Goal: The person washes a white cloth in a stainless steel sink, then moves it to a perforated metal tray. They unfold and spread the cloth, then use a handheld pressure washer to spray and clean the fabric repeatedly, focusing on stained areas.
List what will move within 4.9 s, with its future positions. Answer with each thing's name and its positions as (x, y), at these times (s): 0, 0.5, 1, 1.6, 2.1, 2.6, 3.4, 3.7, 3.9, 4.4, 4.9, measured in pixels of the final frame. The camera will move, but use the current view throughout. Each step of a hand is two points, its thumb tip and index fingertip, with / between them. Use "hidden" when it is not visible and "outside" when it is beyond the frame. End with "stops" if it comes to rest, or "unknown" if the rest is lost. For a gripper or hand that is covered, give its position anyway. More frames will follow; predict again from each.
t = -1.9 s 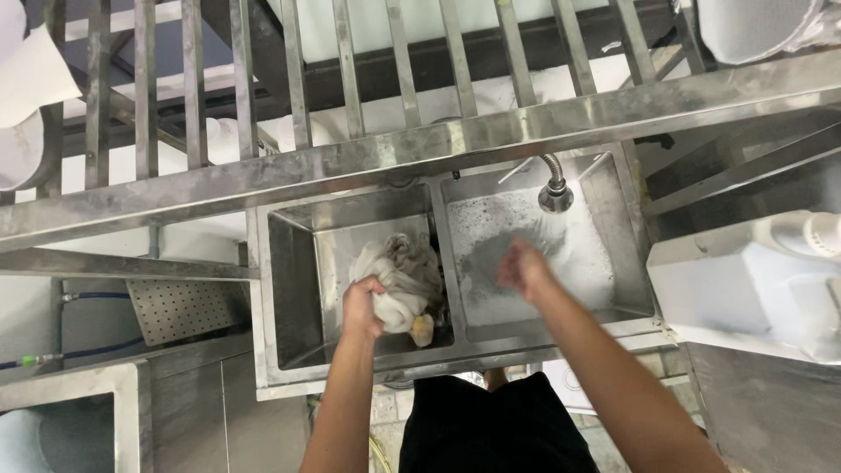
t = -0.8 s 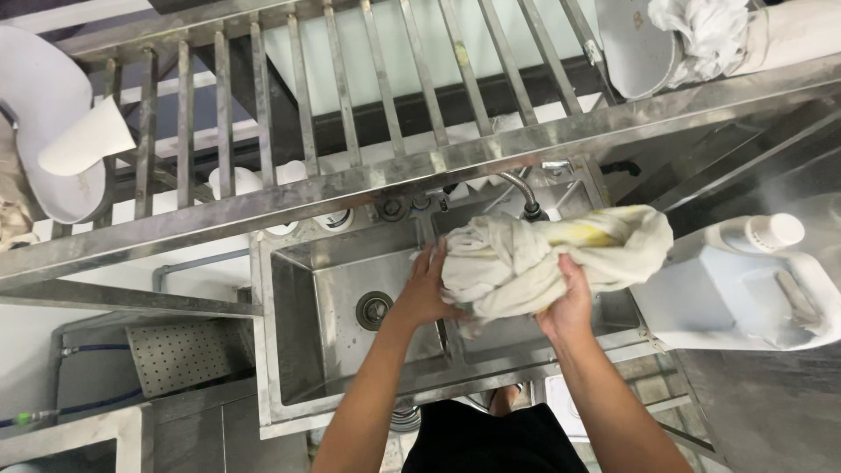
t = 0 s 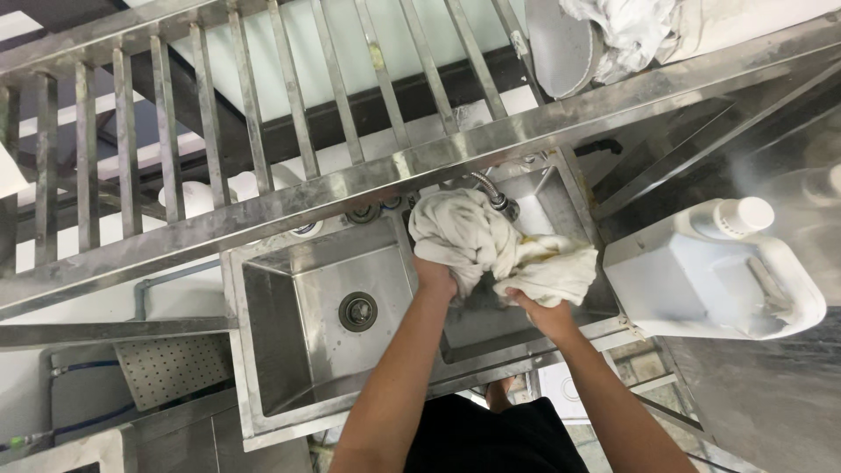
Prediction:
white cloth with yellow stains: (497, 250) (497, 283) (507, 275) (513, 266) (518, 235) (498, 245) (496, 237) (503, 246) (510, 243) (506, 233) (495, 223)
left hand: (434, 236)/(442, 224) (476, 281)/(458, 275) (461, 303)/(460, 294) (423, 325)/(425, 318) (421, 284)/(426, 279) (386, 311)/(390, 306) (354, 315)/(361, 310) (407, 289)/(410, 281) (481, 260)/(480, 241) (531, 263)/(518, 235) (503, 265)/(493, 246)
right hand: (514, 293)/(516, 283) (539, 288)/(551, 267) (535, 315)/(544, 281) (477, 268)/(491, 253) (497, 273)/(484, 246) (475, 269)/(476, 230) (460, 273)/(468, 239) (484, 286)/(489, 257) (539, 289)/(545, 255) (538, 295)/(531, 280) (519, 264)/(509, 219)

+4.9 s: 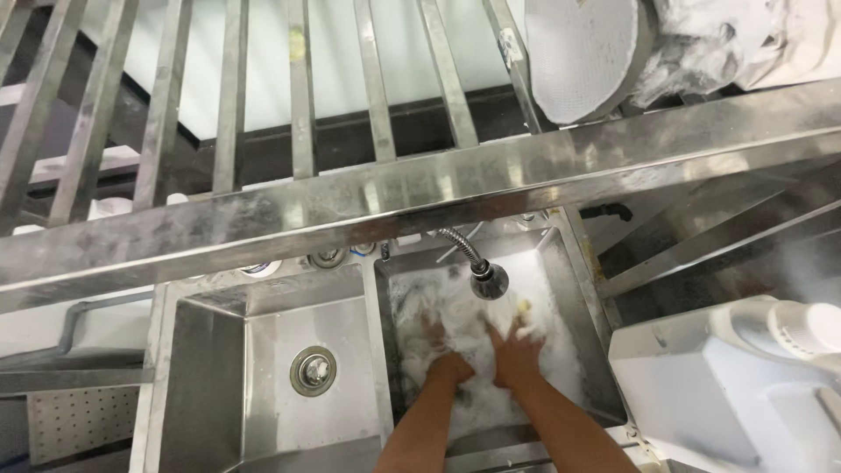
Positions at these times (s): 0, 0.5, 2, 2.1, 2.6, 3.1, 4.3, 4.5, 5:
white cloth with yellow stains: (470, 328) (477, 366) (491, 408) (492, 412) (513, 406) (476, 426) (479, 391) (487, 386) (463, 371)
left hand: (479, 383)/(467, 353) (472, 381)/(458, 349) (457, 423)/(448, 420) (455, 395)/(441, 387) (502, 421)/(467, 385) (465, 422)/(449, 416) (525, 466)/(509, 392) (540, 446)/(522, 380) (498, 410)/(480, 373)
right hand: (497, 388)/(487, 326) (498, 398)/(504, 357) outside/(496, 459) (522, 452)/(523, 440) outside/(532, 448) (483, 411)/(459, 414) (556, 460)/(561, 444) (555, 464)/(564, 446) (577, 471)/(583, 468)

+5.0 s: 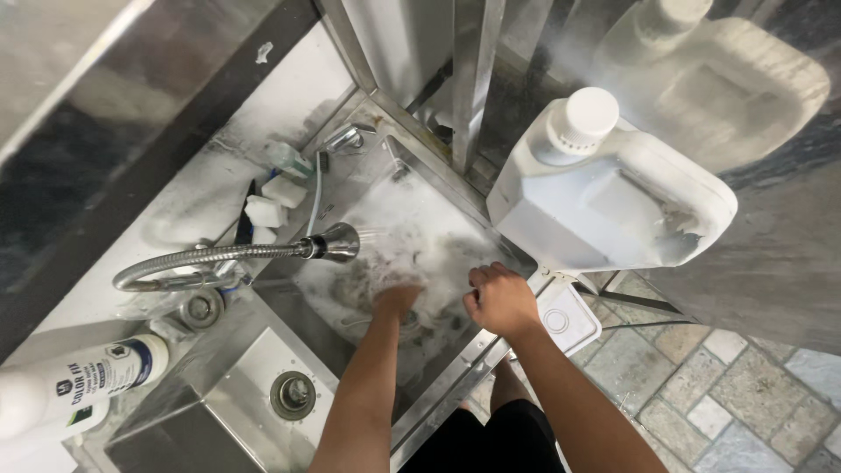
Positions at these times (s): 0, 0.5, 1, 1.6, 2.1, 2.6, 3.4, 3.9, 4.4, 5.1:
white cloth with yellow stains: (388, 282) (386, 279) (408, 288) (402, 277) (403, 299) (403, 299) (411, 300) (359, 382) (302, 458) outside
left hand: (429, 287)/(406, 271) (432, 314)/(419, 305) (450, 273)/(410, 250) (430, 272)/(408, 258) (273, 273)/(279, 265) (267, 279)/(275, 277) (422, 309)/(398, 304) (375, 393)/(340, 369) outside (430, 333)/(426, 307)
right hand: (474, 295)/(478, 289) (463, 297)/(470, 291) (474, 303)/(480, 297) (474, 298)/(480, 294) (470, 293)/(477, 289) (462, 307)/(449, 260) (428, 310)/(416, 271) (381, 410)/(369, 352) (334, 420)/(339, 340) outside

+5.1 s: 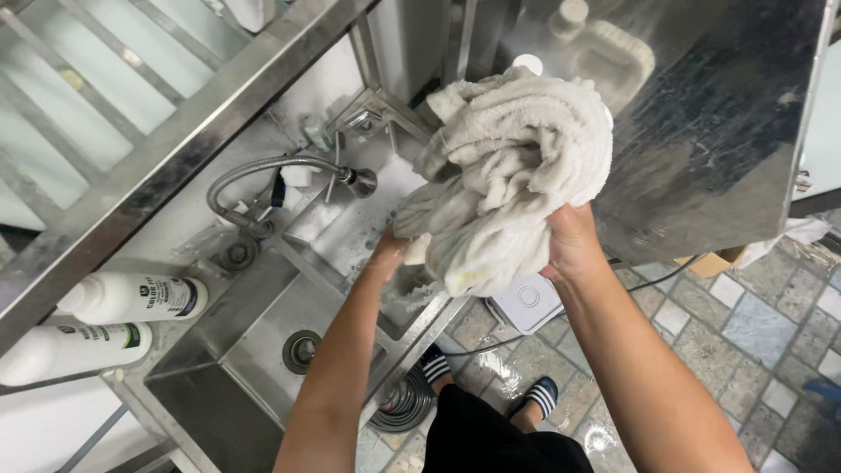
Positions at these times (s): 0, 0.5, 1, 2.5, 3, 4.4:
white cloth with yellow stains: (506, 177) (641, 212) outside (693, 33) (683, 55) (648, 82)
left hand: (416, 225)/(414, 219) (572, 228)/(586, 218) outside (758, 68)/(729, 33) (750, 77)/(720, 49) (661, 120)/(637, 122)
right hand: (539, 195)/(527, 159) (684, 250)/(705, 189) outside (775, 34)/(770, 12) (762, 38)/(754, 21) (773, 28)/(768, 6)

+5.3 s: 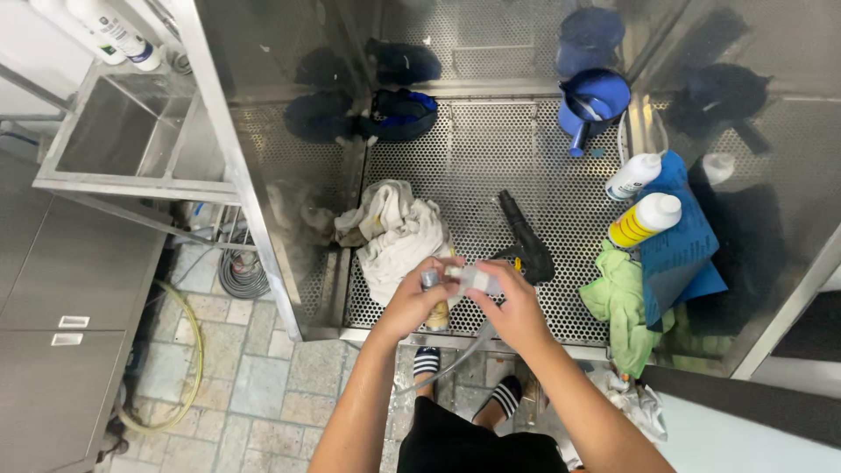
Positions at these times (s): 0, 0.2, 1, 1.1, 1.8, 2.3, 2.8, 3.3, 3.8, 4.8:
white cloth with yellow stains: (394, 240) (394, 240) (394, 240) (394, 240) (414, 242) (409, 248) (444, 197) (455, 190) (449, 208) (437, 208)
small clear squeeze bottle: (476, 279) (500, 272) (651, 350) (667, 349) (584, 316) stops
wooden scrub brush: (439, 314) (439, 314) hidden hidden (664, 323) (661, 332) stops
left hand: (453, 286)/(447, 276) (445, 255)/(453, 252) (546, 290)/(537, 288) (544, 295)/(533, 291) (437, 259)/(413, 228) (412, 197)/(420, 208) (448, 119)/(431, 86) (416, 240)/(397, 234) (447, 165)/(442, 155) (422, 270)/(402, 251)
right hand: (471, 296)/(480, 265) (493, 281)/(497, 261) (636, 345)/(660, 347) (656, 343)/(681, 349) (602, 326)/(672, 332) (488, 262)/(483, 257) (501, 194)/(479, 184) (525, 119)/(541, 95) (447, 273)/(462, 257) (435, 182)/(436, 162)

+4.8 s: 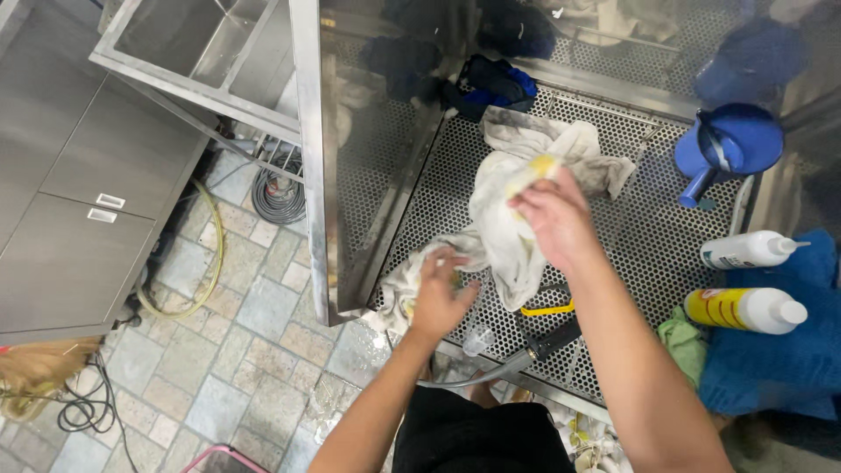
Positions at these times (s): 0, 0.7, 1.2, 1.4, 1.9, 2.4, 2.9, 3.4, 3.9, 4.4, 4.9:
white cloth with yellow stains: (510, 217) (518, 230) (505, 227) (497, 222) (496, 208) (486, 218) (465, 255) (492, 291) (475, 291) (454, 267) (475, 269)
left hand: (478, 288)/(461, 258) (535, 299)/(534, 276) (439, 223)/(441, 209) (408, 194)/(408, 186) (469, 288)/(464, 248) (485, 294)/(473, 254) (461, 296)/(474, 289) (425, 370)/(433, 360) (360, 371)/(362, 360) (333, 356)/(326, 344) (410, 375)/(398, 356)
right hand: (527, 199)/(534, 174) (511, 368)/(527, 344) (633, 368)/(669, 354) (622, 348)/(655, 328) (522, 225)/(523, 223) (468, 254)/(479, 236) (482, 292)/(464, 278) (595, 365)/(607, 350) (491, 401)/(503, 387) (460, 318)/(476, 312) (541, 275)/(552, 267)

